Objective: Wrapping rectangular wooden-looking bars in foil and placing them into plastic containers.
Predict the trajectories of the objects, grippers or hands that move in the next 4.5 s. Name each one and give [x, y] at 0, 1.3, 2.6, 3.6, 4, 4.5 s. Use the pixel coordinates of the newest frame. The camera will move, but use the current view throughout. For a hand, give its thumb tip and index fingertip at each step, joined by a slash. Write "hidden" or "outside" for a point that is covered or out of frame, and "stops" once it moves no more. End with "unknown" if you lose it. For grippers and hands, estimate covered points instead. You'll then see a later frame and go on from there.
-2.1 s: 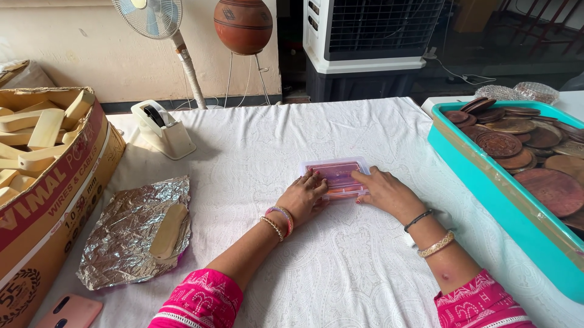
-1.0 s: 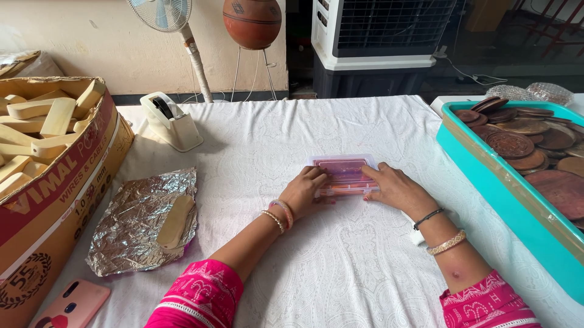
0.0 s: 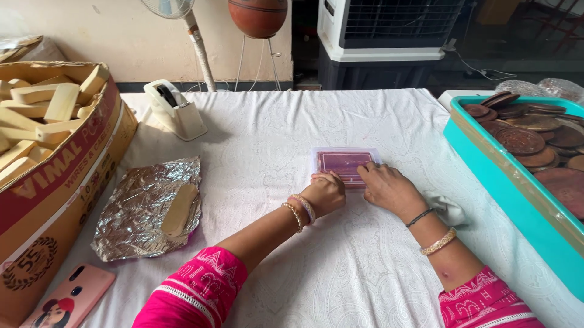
clear pink plastic container: [346, 168] [344, 170] [255, 106] [242, 111] stops
white wiping cloth: [442, 210] [298, 150] [357, 154] [355, 158] [334, 145] [218, 177]
left hand: [335, 185]/[331, 172] [312, 166]/[305, 161] [230, 98]/[222, 101] [260, 76]/[259, 75] [182, 164]/[170, 168] [181, 186]/[176, 175]
right hand: [369, 190]/[365, 171] [300, 167]/[299, 154] [365, 157]/[357, 151] [362, 160]/[356, 153] [343, 153]/[339, 142] [229, 180]/[222, 171]

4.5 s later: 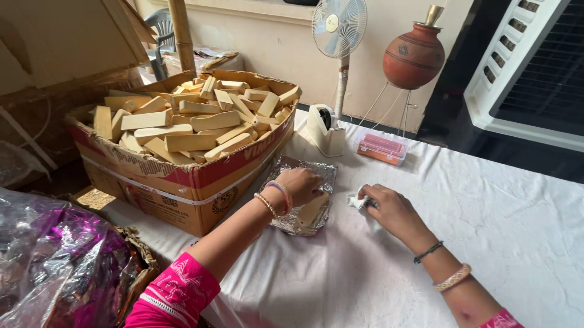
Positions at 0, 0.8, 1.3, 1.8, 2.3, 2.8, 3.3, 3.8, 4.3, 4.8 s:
white wiping cloth: [360, 201] [299, 191] [299, 191] [299, 191] [299, 191] [299, 191] [299, 191] [294, 185] [441, 217] [411, 225]
pale wooden bar: hidden [198, 119] [285, 132] [392, 231] [409, 233] [412, 234] [403, 240] [413, 241] [413, 241] [404, 238]
pair of pale wooden bars: hidden hidden hidden hidden [215, 85] [365, 178] [404, 252] [407, 253] [407, 253] [400, 251]
left hand: [323, 196]/[320, 185] [224, 136]/[215, 111] [279, 131]/[282, 122] [363, 190]/[367, 176] [225, 107]/[227, 103] [354, 162]/[355, 158] [389, 240]/[380, 223] [292, 174]/[292, 172] [405, 241]/[416, 210] [389, 250]/[389, 217]
right hand: [365, 207]/[361, 197] [360, 237]/[355, 230] [385, 229]/[374, 232] [385, 224]/[373, 219] [414, 218]/[392, 224] [406, 232]/[401, 228] [403, 229]/[395, 231] [419, 219]/[410, 220] [440, 214]/[435, 199] [413, 236]/[418, 230]

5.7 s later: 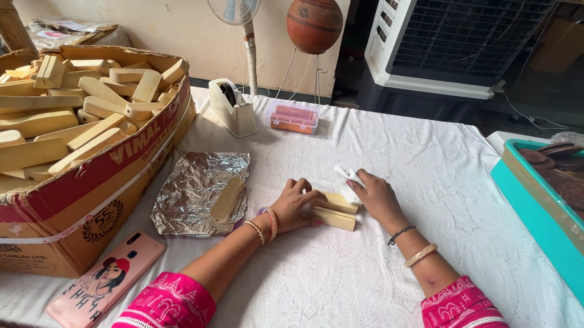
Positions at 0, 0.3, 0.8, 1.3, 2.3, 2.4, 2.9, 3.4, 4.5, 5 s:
white wiping cloth: [349, 179] [339, 195] [355, 204] [359, 207] [359, 203] [363, 202] [326, 190] [361, 185] [370, 188] [394, 192]
pale wooden bar: [336, 201] [335, 206] [334, 206] [333, 205] [328, 200] [330, 201] [319, 206] [325, 196] [325, 191] [317, 195]
pair of pale wooden bars: [332, 218] [335, 223] [332, 221] [331, 220] [326, 211] [325, 211] [316, 217] [325, 203] [325, 199] [318, 203]
left hand: [316, 226]/[325, 201] [321, 229]/[323, 211] [320, 227]/[320, 210] [323, 227]/[323, 208] [316, 221]/[318, 190] [319, 222]/[317, 193] [320, 223]/[312, 200] [325, 200]/[310, 197] [326, 203]/[313, 189] [259, 186]/[243, 175]
right hand: [349, 183]/[357, 184] [337, 216]/[341, 190] [348, 219]/[347, 207] [345, 213]/[339, 197] [346, 205]/[341, 195] [352, 205]/[345, 194] [322, 199]/[326, 193] [358, 180]/[361, 182] [374, 195]/[369, 179] [381, 196]/[384, 173]

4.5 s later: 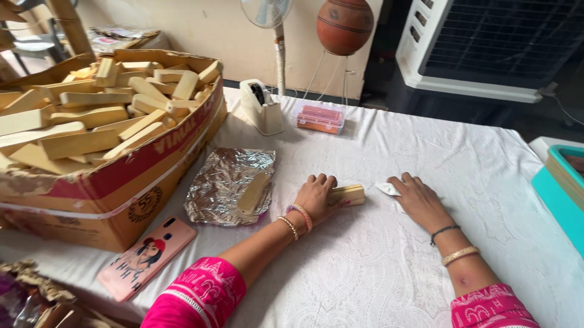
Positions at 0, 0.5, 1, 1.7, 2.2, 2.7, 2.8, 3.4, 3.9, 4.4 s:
white wiping cloth: [391, 189] [416, 193] [431, 201] stops
silver and purple foil sheet: [231, 186] [231, 186] [231, 186] [231, 186] [229, 188] [331, 195] [329, 195] [333, 205] [341, 213] [341, 213]
pale wooden bar: [344, 190] [337, 193] [334, 192] [340, 193] [368, 184] [378, 162] [372, 162] [351, 172] [330, 188] [336, 191]
pair of pale wooden bars: [344, 198] [338, 202] [334, 201] [338, 201] [364, 192] [370, 167] [364, 168] [343, 179] [328, 195] [336, 199]
tan wooden bar: [254, 192] [256, 184] [258, 177] [214, 145] [227, 150] stops
left hand: [345, 201]/[333, 187] [280, 183]/[265, 172] [260, 184]/[255, 173] [243, 147]/[243, 141] [272, 197]/[265, 198] [383, 223]/[370, 220] [385, 227]/[372, 220] [371, 248]/[373, 226] [367, 224]/[370, 217] [329, 204]/[328, 191]
right hand: [395, 196]/[390, 180] [403, 198]/[407, 174] [342, 209]/[340, 190] [344, 212]/[345, 197] [371, 201]/[375, 189] [376, 180]/[376, 173] [369, 180]/[372, 172] [353, 191]/[348, 174] [348, 204]/[344, 185] [339, 209]/[339, 187]

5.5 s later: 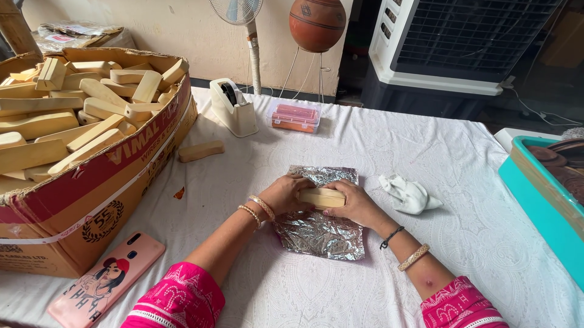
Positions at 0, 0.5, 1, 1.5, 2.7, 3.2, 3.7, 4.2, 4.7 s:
silver and purple foil sheet: [319, 217] [320, 217] [315, 215] [309, 228] [313, 224] [315, 222] [316, 221] [315, 216] [317, 216]
pale wooden bar: [322, 193] [327, 197] [324, 195] [312, 201] hidden hidden hidden hidden hidden
left hand: [311, 209]/[314, 188] [311, 210]/[318, 190] [308, 210]/[311, 188] [308, 209]/[300, 196] [313, 203]/[316, 185] [312, 211]/[316, 185] [312, 212]/[317, 185] [308, 210]/[314, 183] [292, 206]/[312, 184]
right hand: [323, 215]/[324, 191] [334, 176]/[336, 165] [332, 180]/[334, 173] [325, 212]/[327, 204] [328, 209]/[329, 202] [340, 215]/[338, 211] [323, 201]/[325, 181] [329, 213]/[321, 182] [336, 214]/[323, 182]

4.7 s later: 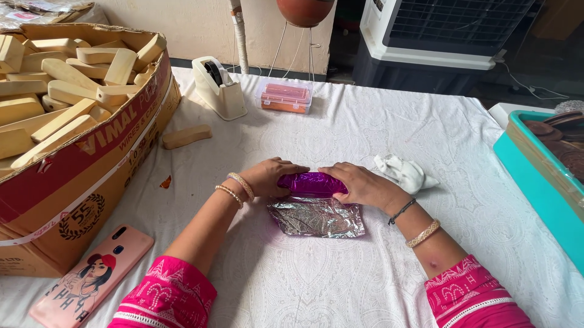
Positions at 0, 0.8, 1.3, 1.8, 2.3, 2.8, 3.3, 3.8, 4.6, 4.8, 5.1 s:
left hand: [288, 194]/[308, 170] [302, 193]/[312, 172] [301, 194]/[315, 171] [295, 198]/[314, 174] [298, 192]/[302, 186] [297, 199]/[311, 192] [295, 217]/[308, 207] [304, 224]/[307, 214] [296, 193]/[284, 189] [295, 182]/[283, 178] [319, 204]/[308, 196]
right hand: [333, 201]/[319, 168] [331, 199]/[317, 170] [327, 201]/[318, 175] [325, 199]/[319, 180] [325, 201]/[318, 184] [327, 205]/[318, 187] [325, 211]/[319, 194] [323, 214]/[317, 195] [322, 201]/[319, 197] stops

